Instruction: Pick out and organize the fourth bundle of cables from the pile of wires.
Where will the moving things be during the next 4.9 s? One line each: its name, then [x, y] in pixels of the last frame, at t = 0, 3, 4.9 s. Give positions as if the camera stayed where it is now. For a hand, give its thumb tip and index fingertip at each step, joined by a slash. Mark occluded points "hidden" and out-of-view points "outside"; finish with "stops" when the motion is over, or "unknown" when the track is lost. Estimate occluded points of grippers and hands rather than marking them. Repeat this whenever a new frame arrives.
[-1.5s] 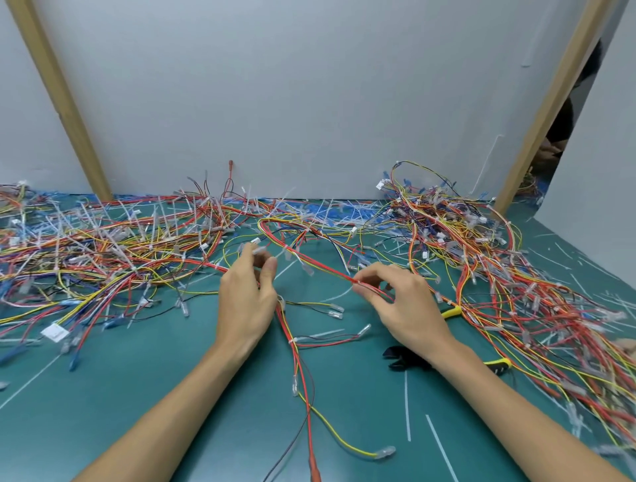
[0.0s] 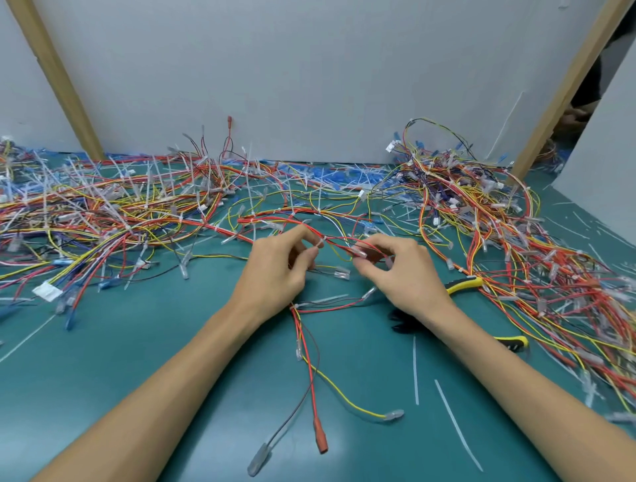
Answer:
red and yellow cable bundle: [323, 244] [324, 204] hidden
left hand: [312, 249]/[319, 248] [322, 228]/[334, 221] [150, 190]/[151, 168]
right hand: [356, 259]/[353, 255] [319, 336]/[309, 355] unknown

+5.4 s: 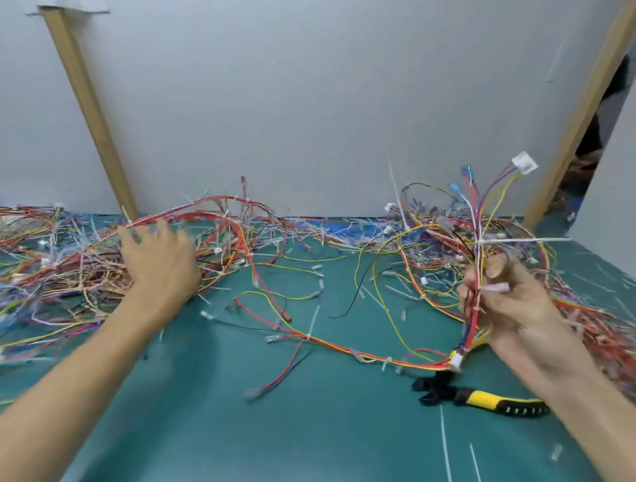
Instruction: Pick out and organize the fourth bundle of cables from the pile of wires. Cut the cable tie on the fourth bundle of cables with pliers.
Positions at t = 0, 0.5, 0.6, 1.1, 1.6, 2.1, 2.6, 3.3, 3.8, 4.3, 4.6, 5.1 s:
red and yellow cable bundle: hidden [486, 361] [457, 368] [398, 408] [382, 390] [349, 393] [325, 390] [327, 393] [335, 405] stops
yellow and black cutting pliers: [465, 390] [465, 390] [465, 390] [465, 390] [465, 390] [465, 390] [464, 384] [428, 299] [406, 318] [403, 326] [405, 331] [412, 337]

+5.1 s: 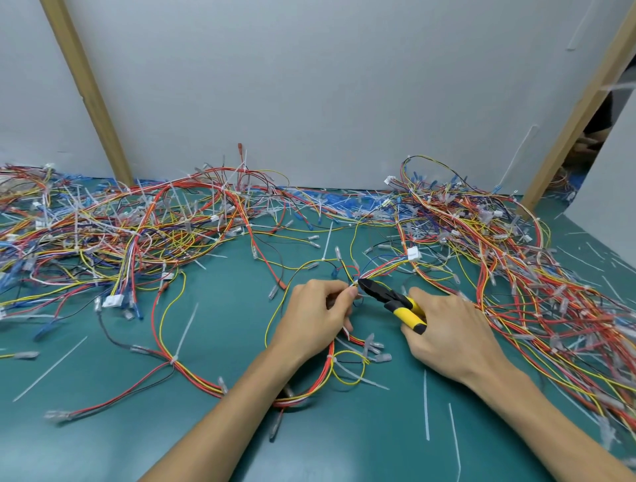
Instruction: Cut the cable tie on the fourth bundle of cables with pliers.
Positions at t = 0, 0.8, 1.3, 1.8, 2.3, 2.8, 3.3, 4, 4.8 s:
red and yellow cable bundle: [324, 370] [326, 356] [329, 349] [326, 347] [327, 343] [325, 347] [329, 344] [321, 347] [325, 353]
yellow and black cutting pliers: [402, 306] [406, 296] [395, 310] [365, 296] [403, 291] [376, 281] [371, 280] [371, 282] [371, 286]
left hand: [353, 286]/[347, 316] [313, 269]/[309, 247] [334, 253]/[328, 258] [349, 256]/[342, 260] [330, 256]/[328, 255] [332, 267]/[332, 261] [332, 268]/[334, 262] [330, 270]/[330, 269] [331, 274]/[329, 273]
right hand: [401, 319]/[424, 321] [401, 319]/[413, 307] [392, 335]/[396, 307] [378, 321]/[371, 293] [409, 318]/[398, 293] [376, 306]/[379, 286] [373, 301]/[371, 278] [372, 297]/[380, 292] [361, 294]/[377, 298]

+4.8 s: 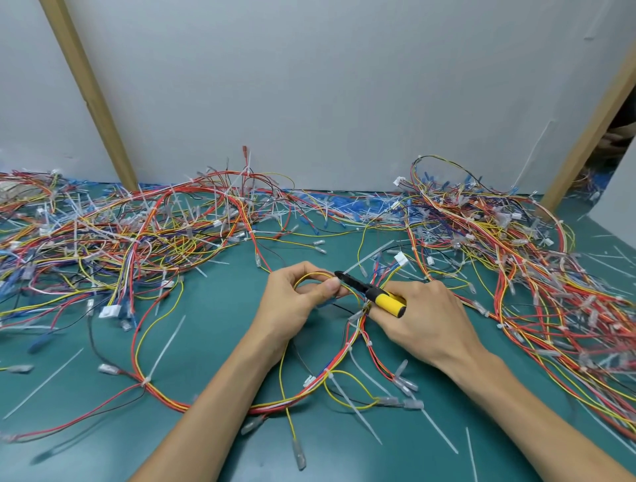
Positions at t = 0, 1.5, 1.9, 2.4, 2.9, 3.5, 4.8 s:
red and yellow cable bundle: [330, 368] [317, 376] [318, 350] [313, 344] [296, 346] [301, 354] [293, 355]
yellow and black cutting pliers: [380, 296] [418, 267] [433, 263] [432, 267] [428, 270] [428, 270] [377, 311]
left hand: [337, 283]/[334, 282] [353, 340]/[354, 327] [351, 301]/[366, 293] [341, 308]/[348, 301] [333, 307]/[338, 307] [347, 309]/[339, 307] [323, 290]/[337, 286]
right hand: [369, 304]/[385, 308] [398, 269]/[416, 293] [415, 259]/[413, 278] [406, 268]/[413, 289] [403, 267]/[405, 289] [412, 263]/[394, 264] [371, 327]/[392, 303]

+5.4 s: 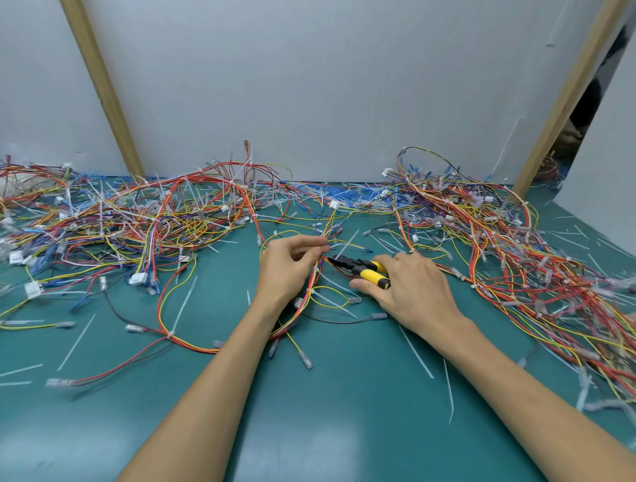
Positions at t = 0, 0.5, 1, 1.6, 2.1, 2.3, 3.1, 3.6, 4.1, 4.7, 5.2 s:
red and yellow cable bundle: [298, 310] [303, 310] [303, 309] [319, 300] [332, 283] [336, 284] [335, 282] [332, 281] [327, 275] [331, 287] [315, 282]
yellow and black cutting pliers: [368, 271] [376, 267] [393, 249] [422, 248] [444, 247] [439, 244] [432, 243] [426, 241] [435, 241] [447, 239] [419, 231]
left hand: [318, 249]/[325, 242] [325, 245]/[329, 238] [323, 244]/[327, 237] [361, 260]/[359, 233] [346, 268]/[362, 254] [359, 257]/[362, 252] [366, 259]/[353, 261] [355, 248]/[343, 276] [356, 253]/[348, 254] [364, 269]/[375, 263] [337, 250]/[348, 258]
right hand: [351, 280]/[378, 270] [361, 266]/[395, 281] [379, 241]/[399, 275] [386, 246]/[401, 248] [410, 239]/[423, 243] [403, 244]/[414, 243] [398, 247]/[409, 245] [393, 251]/[405, 249] [405, 251]/[413, 246] [426, 251]/[428, 247] [409, 245]/[429, 238]

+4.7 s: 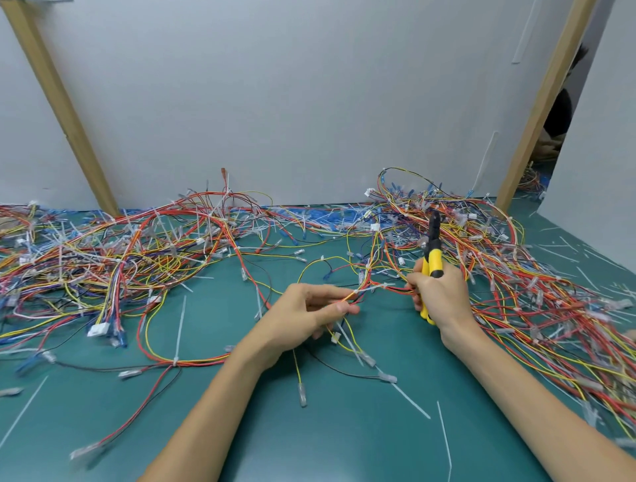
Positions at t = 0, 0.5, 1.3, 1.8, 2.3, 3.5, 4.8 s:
red and yellow cable bundle: [313, 323] [296, 318] [289, 323] [284, 322] [285, 323] [301, 327] [295, 329]
yellow and black cutting pliers: [432, 263] [402, 257] [374, 293] [375, 297] [370, 294] [364, 290] [375, 282]
left hand: [346, 303]/[358, 296] [318, 282]/[331, 290] [316, 287]/[325, 300] [311, 291]/[314, 309] [309, 286]/[312, 305] [328, 289]/[336, 308] [332, 280]/[322, 316]
right hand: [411, 277]/[413, 273] [393, 273]/[413, 264] [373, 310]/[373, 279] [371, 311]/[371, 286] [359, 304]/[376, 295] [347, 305]/[367, 299] [355, 301]/[369, 301]

